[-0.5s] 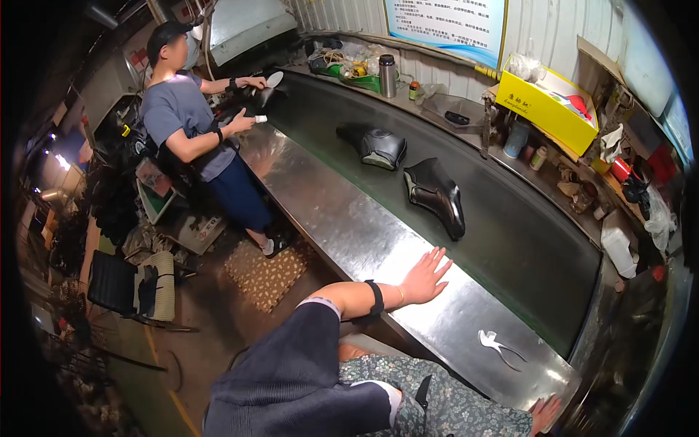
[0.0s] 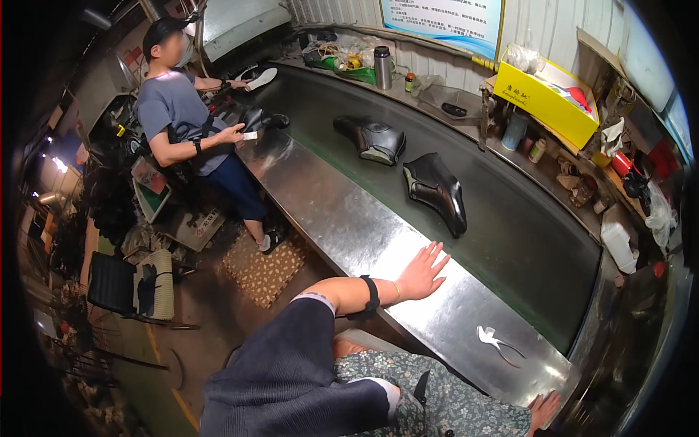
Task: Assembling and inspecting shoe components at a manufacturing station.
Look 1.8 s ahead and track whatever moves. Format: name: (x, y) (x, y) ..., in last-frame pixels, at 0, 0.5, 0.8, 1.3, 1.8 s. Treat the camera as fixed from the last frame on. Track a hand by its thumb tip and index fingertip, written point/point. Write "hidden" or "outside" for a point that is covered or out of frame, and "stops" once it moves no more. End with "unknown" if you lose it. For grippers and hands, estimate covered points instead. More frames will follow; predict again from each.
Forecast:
black leather ankle boot on last: (437, 190) (423, 184) (449, 186) (513, 421) outside
left hand: (444, 278)/(448, 255) (465, 213)/(426, 201) (470, 220)/(443, 205) (453, 421)/(491, 401) outside
right hand: (541, 396)/(557, 391) (515, 431)/(526, 426) outside outside/(574, 421) outside

